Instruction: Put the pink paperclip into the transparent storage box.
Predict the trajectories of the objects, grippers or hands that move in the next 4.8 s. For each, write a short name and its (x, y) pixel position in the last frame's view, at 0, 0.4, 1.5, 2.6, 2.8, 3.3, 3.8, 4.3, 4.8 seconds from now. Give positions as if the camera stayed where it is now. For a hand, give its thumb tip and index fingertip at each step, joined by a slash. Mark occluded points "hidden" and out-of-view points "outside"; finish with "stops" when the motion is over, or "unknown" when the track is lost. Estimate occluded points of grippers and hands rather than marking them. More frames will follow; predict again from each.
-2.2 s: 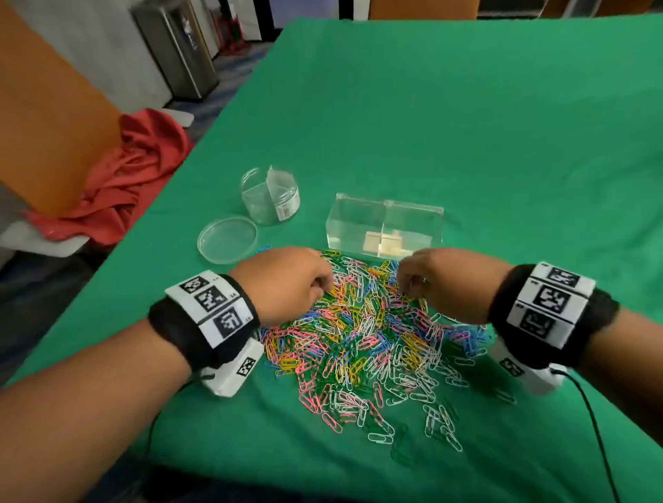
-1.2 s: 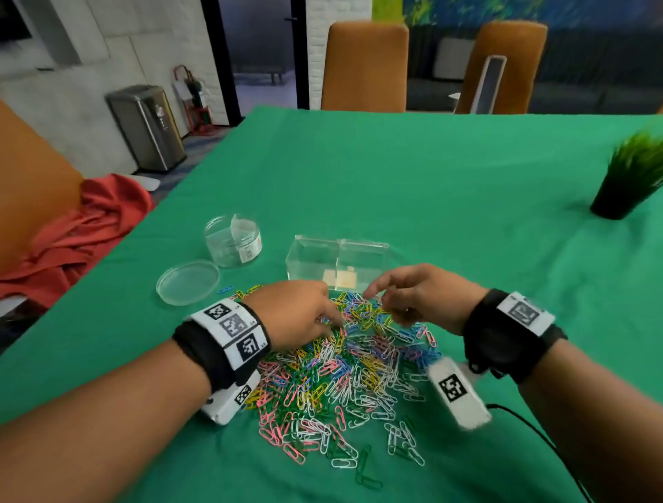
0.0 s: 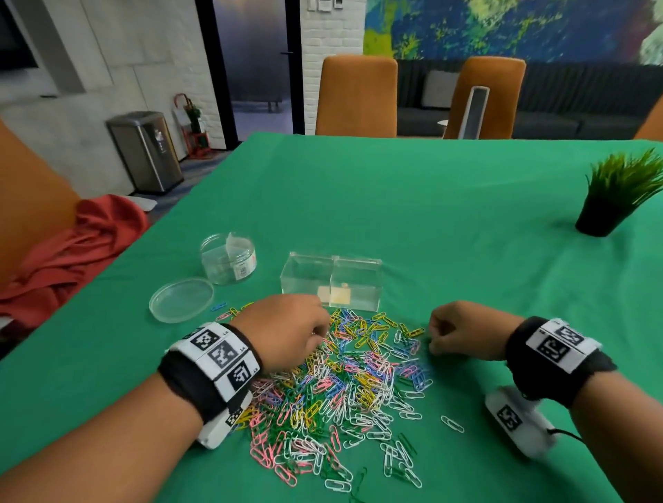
pink paperclip: hidden hidden hidden hidden (375, 267) (384, 236) hidden hidden hidden
left hand: (326, 336)/(321, 339) (315, 314)/(328, 307) (320, 283)/(319, 281) (309, 309)/(309, 302) (308, 307)/(315, 301) (292, 297)/(304, 301) (304, 300)/(301, 302) (342, 317)/(338, 332) (339, 338)/(337, 333)
right hand: (433, 349)/(440, 342) (430, 306)/(425, 300) (407, 280)/(398, 280) (368, 313)/(372, 310) (375, 285)/(390, 270) (383, 250)/(399, 238) (405, 287)/(420, 293) (411, 343)/(401, 326) (420, 312)/(433, 316)

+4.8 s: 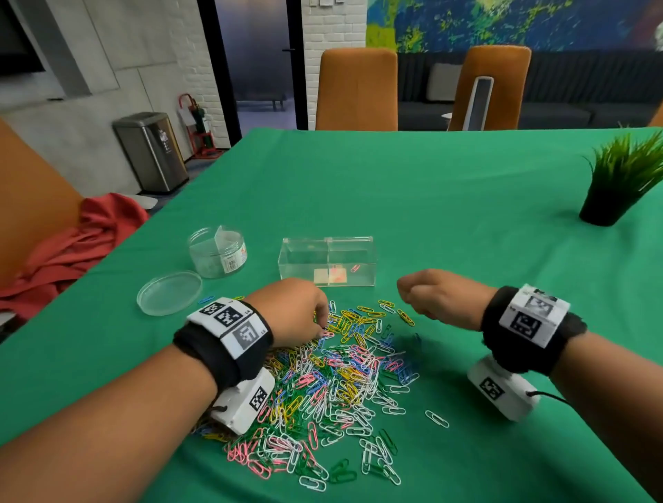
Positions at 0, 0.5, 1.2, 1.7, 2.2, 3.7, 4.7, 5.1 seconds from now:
left hand: (324, 330)/(323, 325) (327, 319)/(319, 328) (304, 269)/(301, 268) (322, 231)/(339, 231) (332, 212)/(347, 222) (354, 347)/(359, 340) (329, 335)/(351, 333) (326, 323)/(322, 329)
right hand: (406, 303)/(419, 306) (381, 200)/(399, 212) (360, 238)/(374, 250) (364, 227)/(368, 234) (357, 180)/(368, 172) (398, 367)/(395, 361) (413, 329)/(398, 327) (386, 354)/(385, 351)

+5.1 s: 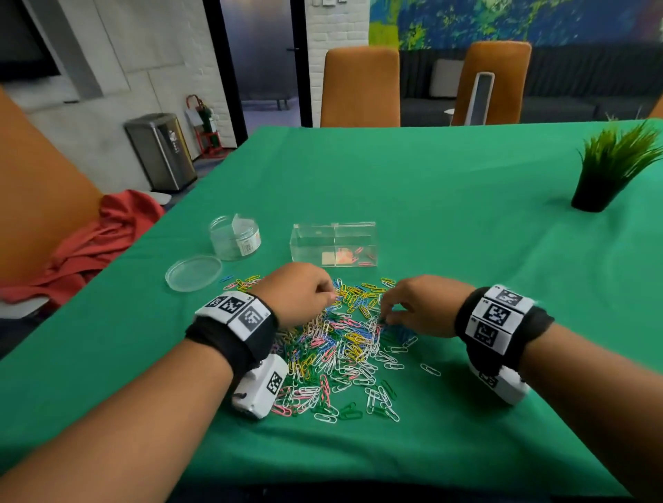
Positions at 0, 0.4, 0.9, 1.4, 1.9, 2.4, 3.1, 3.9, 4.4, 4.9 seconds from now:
left hand: (335, 293)/(331, 299) (320, 291)/(338, 298) (329, 311)/(326, 313) (309, 283)/(315, 278) (336, 317)/(338, 317) (318, 295)/(321, 295) (327, 295)/(326, 299) (338, 215)/(356, 218) (321, 218)/(331, 212) (316, 248)/(320, 260)
right hand: (387, 320)/(386, 318) (390, 326)/(383, 323) (399, 299)/(416, 303) (389, 303)/(393, 307) (387, 319)/(390, 320) (391, 253)/(379, 248) (375, 214)/(355, 220) (395, 286)/(388, 288) (358, 251)/(368, 241) (363, 246)/(366, 246)

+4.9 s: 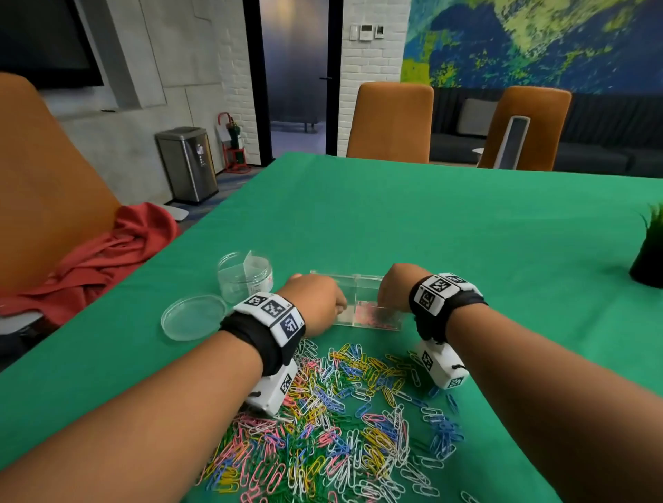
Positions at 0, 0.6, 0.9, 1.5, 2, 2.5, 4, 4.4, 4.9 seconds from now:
left hand: (336, 304)/(339, 319) (340, 307)/(347, 313) (342, 309)/(346, 313) (339, 315)/(333, 322) (339, 316)/(333, 325) (334, 317)/(333, 322) (356, 404)/(373, 402) (342, 379)/(355, 392) (347, 408)/(342, 411)
right hand: (388, 303)/(391, 302) (384, 298)/(381, 302) (382, 296)/(384, 301) (387, 303)/(396, 296) (390, 294)/(397, 297) (376, 290)/(382, 289) (452, 401)/(439, 395) (456, 380)/(440, 379) (456, 411)/(464, 413)

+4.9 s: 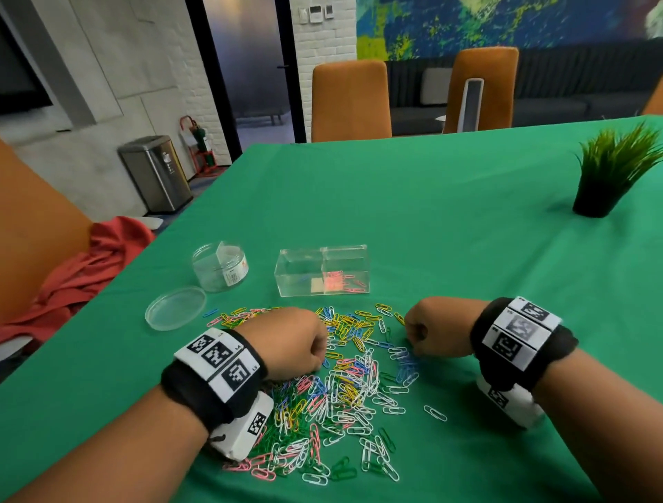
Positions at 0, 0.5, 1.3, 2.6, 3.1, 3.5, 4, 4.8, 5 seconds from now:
bunch of blue paperclips: hidden hidden hidden hidden (433, 308) hidden hidden (301, 284) (301, 284)
left hand: (319, 359)/(315, 361) (328, 365)/(329, 358) (320, 349)/(319, 343) (313, 365)/(311, 364) (306, 342)/(314, 355) (311, 359)/(310, 356) (276, 291)/(264, 296) (297, 268)/(316, 268) (316, 296)/(325, 296)
right hand: (415, 345)/(420, 345) (415, 339)/(418, 340) (422, 336)/(421, 337) (418, 353)/(418, 357) (440, 319)/(442, 318) (401, 326)/(393, 326) (305, 240)/(299, 247) (456, 363)/(437, 362) (424, 342)/(411, 337)

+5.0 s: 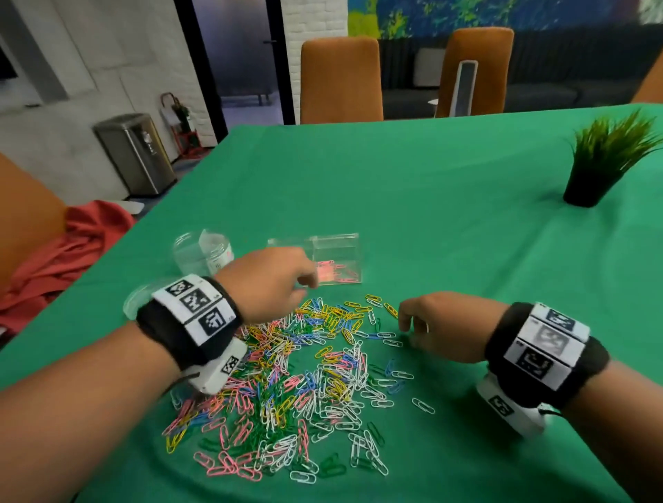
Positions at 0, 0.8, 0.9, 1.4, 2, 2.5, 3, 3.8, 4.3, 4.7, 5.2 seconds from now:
left hand: (304, 288)/(314, 288) (288, 356)/(291, 350) (292, 370)/(286, 360) (274, 341)/(288, 342) (261, 311)/(279, 319) (285, 445)/(310, 412) (281, 434)/(307, 416) (283, 434)/(291, 423) (253, 372)/(255, 357) (247, 364)/(264, 353) (283, 438)/(301, 427)
right hand: (415, 335)/(401, 329) (339, 360)/(337, 357) (341, 352)/(340, 350) (353, 326)/(342, 337) (337, 347)/(346, 343) (341, 297)/(329, 305) (363, 332)/(345, 333) (339, 341)/(339, 342) (317, 358)/(318, 364) (301, 390)/(303, 386) (350, 326)/(338, 333)

